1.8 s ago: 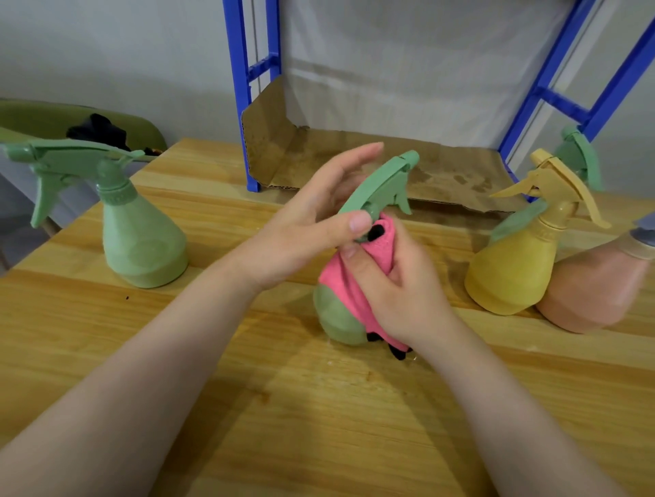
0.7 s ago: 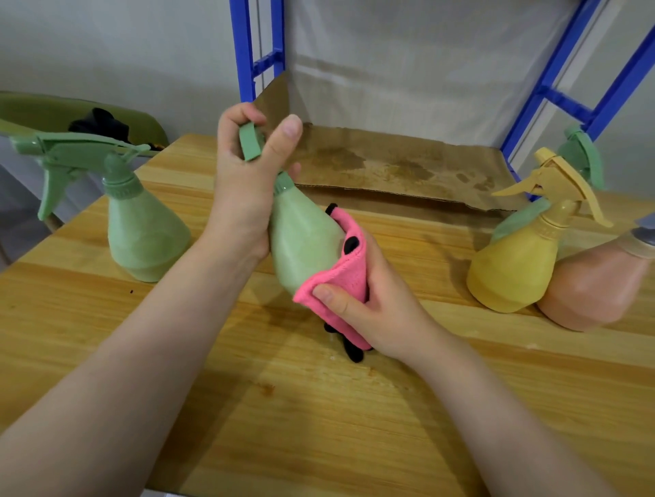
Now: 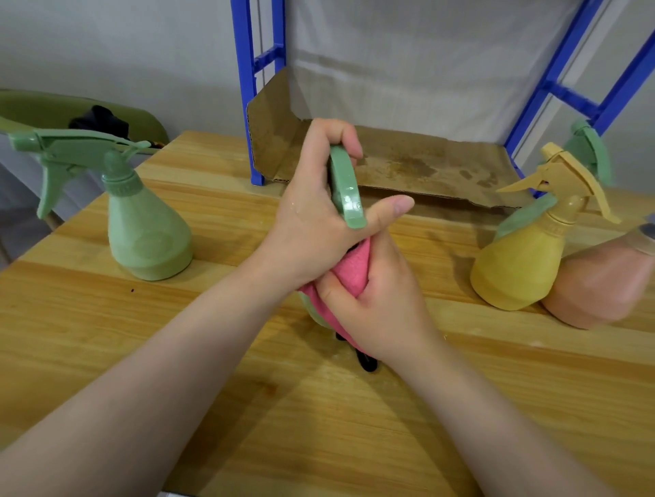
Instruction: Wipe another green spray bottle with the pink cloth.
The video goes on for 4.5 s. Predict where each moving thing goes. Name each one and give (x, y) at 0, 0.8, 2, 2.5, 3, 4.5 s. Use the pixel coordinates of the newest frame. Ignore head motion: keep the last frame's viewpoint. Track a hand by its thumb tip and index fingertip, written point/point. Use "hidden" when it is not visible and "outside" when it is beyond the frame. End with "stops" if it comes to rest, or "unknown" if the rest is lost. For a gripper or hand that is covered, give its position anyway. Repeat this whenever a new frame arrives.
green spray bottle: (341, 251) (290, 203) (317, 227) (328, 219) (351, 196) (380, 273)
pink cloth with black trim: (348, 285) (345, 262) (377, 303) (376, 299) (375, 280) (459, 234)
left hand: (404, 198)/(354, 157) (259, 108)/(241, 130) (351, 162)/(316, 112) (337, 145)/(307, 109) (348, 160)/(363, 165) (423, 242)/(399, 262)
right hand: (309, 269)/(330, 224) (301, 284)/(358, 192) (361, 226)/(334, 266) (369, 217)/(328, 242) (394, 214)/(368, 229) (487, 166)/(459, 227)

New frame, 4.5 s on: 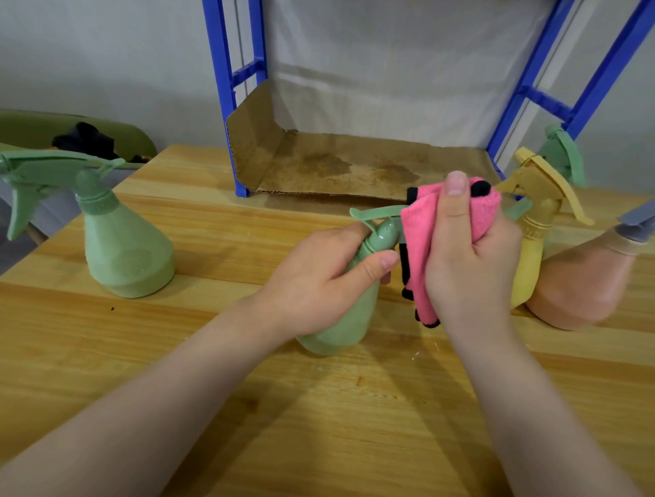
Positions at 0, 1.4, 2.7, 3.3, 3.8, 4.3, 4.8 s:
green spray bottle: (358, 282) (337, 268) (373, 295) (342, 216) (377, 220) (380, 231) (359, 221)
pink cloth with black trim: (432, 241) (418, 283) (428, 261) (437, 226) (412, 233) (412, 245) (396, 249)
left hand: (397, 250)/(379, 270) (366, 227)/(380, 225) (381, 271)/(403, 245) (358, 214)/(354, 184) (364, 249)/(383, 216) (382, 256)/(391, 225) (363, 236)/(374, 207)
right hand: (454, 173)/(432, 234) (422, 185)/(393, 245) (419, 195)/(411, 215) (495, 161)/(479, 161) (393, 207)/(421, 185) (420, 191)/(420, 237) (380, 210)/(402, 204)

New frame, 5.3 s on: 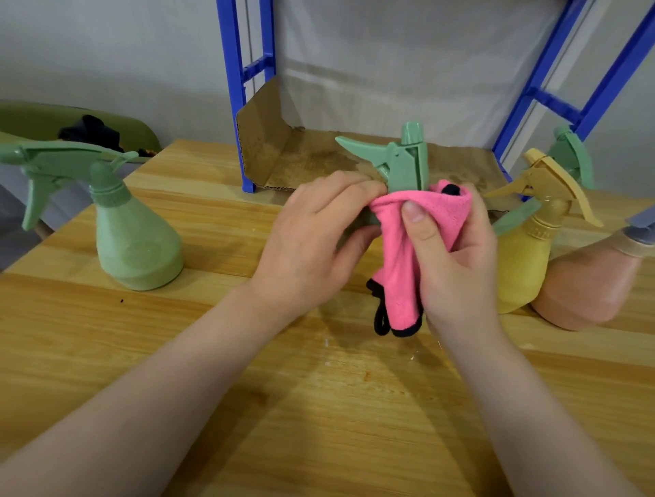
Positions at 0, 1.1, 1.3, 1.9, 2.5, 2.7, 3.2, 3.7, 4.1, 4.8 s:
green spray bottle: (370, 205) (351, 202) (349, 205) (344, 207) (373, 220) (417, 213) (456, 213) (454, 213) (447, 216) (447, 216)
pink cloth with black trim: (409, 249) (418, 271) (408, 268) (385, 272) (479, 231) (496, 228) (517, 222) (516, 221) (466, 228) (278, 269)
left hand: (374, 218)/(378, 188) (360, 204)/(355, 179) (362, 207)/(357, 181) (360, 198)/(357, 167) (373, 187)/(374, 165) (421, 182)/(419, 160) (457, 197)/(455, 176) (454, 197)/(456, 178) (416, 221)/(414, 194) (94, 229)/(97, 229)
right hand: (401, 199)/(417, 204) (387, 210)/(378, 204) (392, 214)/(399, 204) (376, 228)/(400, 232) (480, 188)/(512, 191) (506, 182)/(538, 186) (536, 179)/(558, 182) (530, 180)/(553, 184) (471, 194)/(487, 196) (271, 231)/(280, 209)

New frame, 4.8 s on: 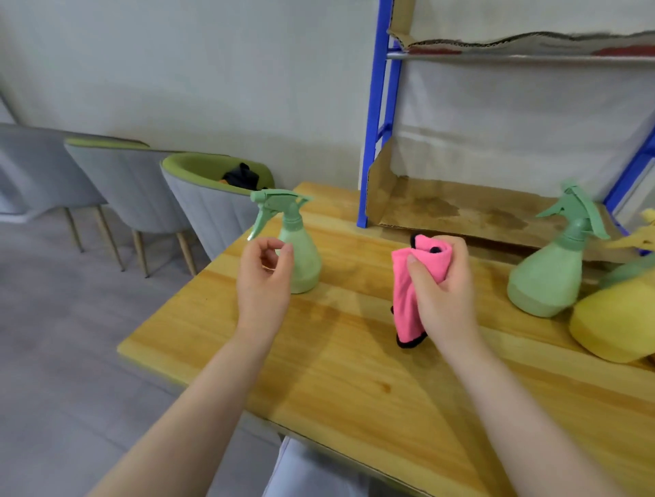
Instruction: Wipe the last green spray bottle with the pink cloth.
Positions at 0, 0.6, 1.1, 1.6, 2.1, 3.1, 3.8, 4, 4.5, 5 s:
green spray bottle: (297, 246) (294, 244) (341, 246) (447, 268) (448, 273) (423, 261) (453, 272) (445, 271) (408, 246) (445, 282)
pink cloth with black trim: (412, 287) (413, 295) (451, 270) (480, 285) (460, 290) (454, 304) (465, 283) (459, 282) (454, 299) (452, 311)
left hand: (288, 245)/(288, 246) (301, 218)/(287, 209) (344, 217)/(348, 218) (455, 248)/(470, 242) (458, 255)/(477, 230) (414, 229)/(439, 219) (462, 263)/(474, 239) (463, 262)/(463, 245) (386, 210)/(400, 204) (467, 260)/(475, 247)
right hand: (409, 258)/(420, 243) (408, 269)/(424, 262) (452, 242)/(450, 230) (470, 263)/(473, 240) (457, 270)/(450, 237) (440, 281)/(441, 246) (448, 266)/(456, 245) (435, 272)/(447, 242) (434, 282)/(460, 236) (429, 289)/(435, 258)

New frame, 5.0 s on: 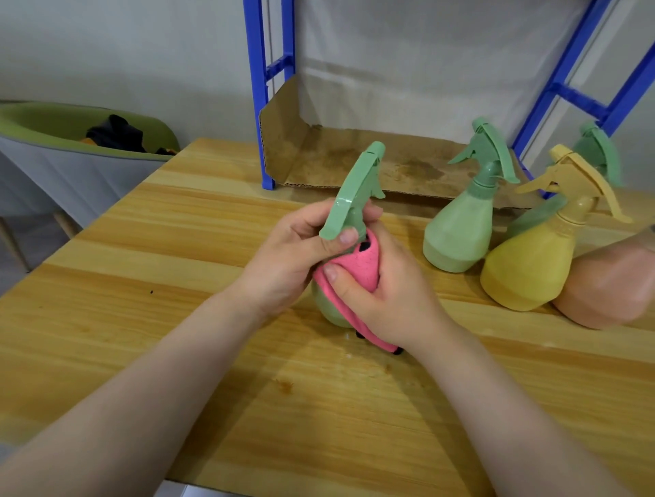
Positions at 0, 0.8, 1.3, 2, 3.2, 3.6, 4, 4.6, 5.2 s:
green spray bottle: (344, 251) (340, 230) (305, 213) (345, 261) (296, 224) (332, 269) (366, 253) (323, 220) (322, 233)
pink cloth with black trim: (355, 285) (348, 270) (346, 281) (354, 291) (348, 300) (343, 309) (364, 297) (346, 277) (351, 291)
left hand: (361, 222)/(375, 204) (329, 197)/(339, 186) (265, 158)/(292, 154) (351, 216)/(370, 211) (251, 153)/(285, 150) (328, 202)/(343, 225) (368, 235)/(376, 209) (303, 187)/(317, 174) (312, 179)/(323, 175)
right hand: (324, 263)/(336, 221) (319, 253)/(350, 206) (309, 272)/(344, 206) (331, 247)/(336, 219) (319, 274)/(324, 214) (312, 266)/(315, 249) (342, 234)/(341, 226) (312, 265)/(346, 205) (315, 268)/(328, 209)

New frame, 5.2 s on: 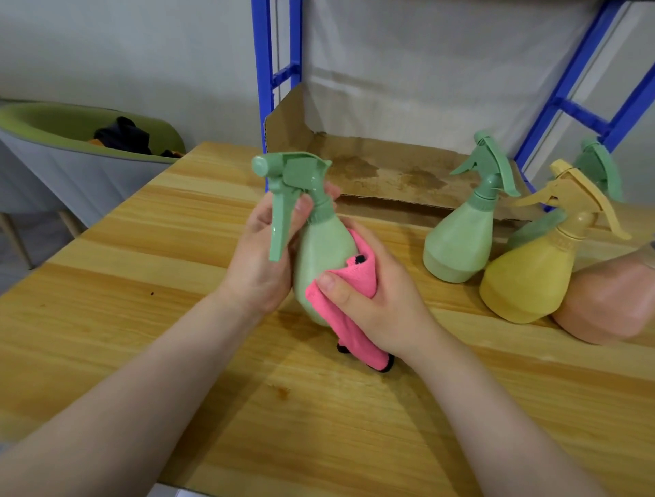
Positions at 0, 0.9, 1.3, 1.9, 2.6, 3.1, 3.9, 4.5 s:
green spray bottle: (322, 241) (374, 256) (354, 257) (300, 213) (344, 275) (378, 254) (336, 236) (315, 220)
pink cloth with black trim: (350, 299) (371, 296) (351, 292) (347, 296) (354, 307) (372, 294) (350, 284) (354, 293)
left hand: (314, 189)/(326, 184) (377, 259)/(380, 212) (357, 219)/(369, 213) (235, 154)/(284, 156) (351, 223)/(359, 217) (370, 240)/(376, 214) (334, 219)/(336, 199) (280, 178)/(302, 172)
right hand: (315, 276)/(329, 217) (354, 238)/(368, 214) (324, 250)/(350, 224) (309, 282)/(348, 208) (324, 263)/(330, 251) (356, 234)/(362, 232) (316, 269)/(359, 211) (328, 266)/(355, 206)

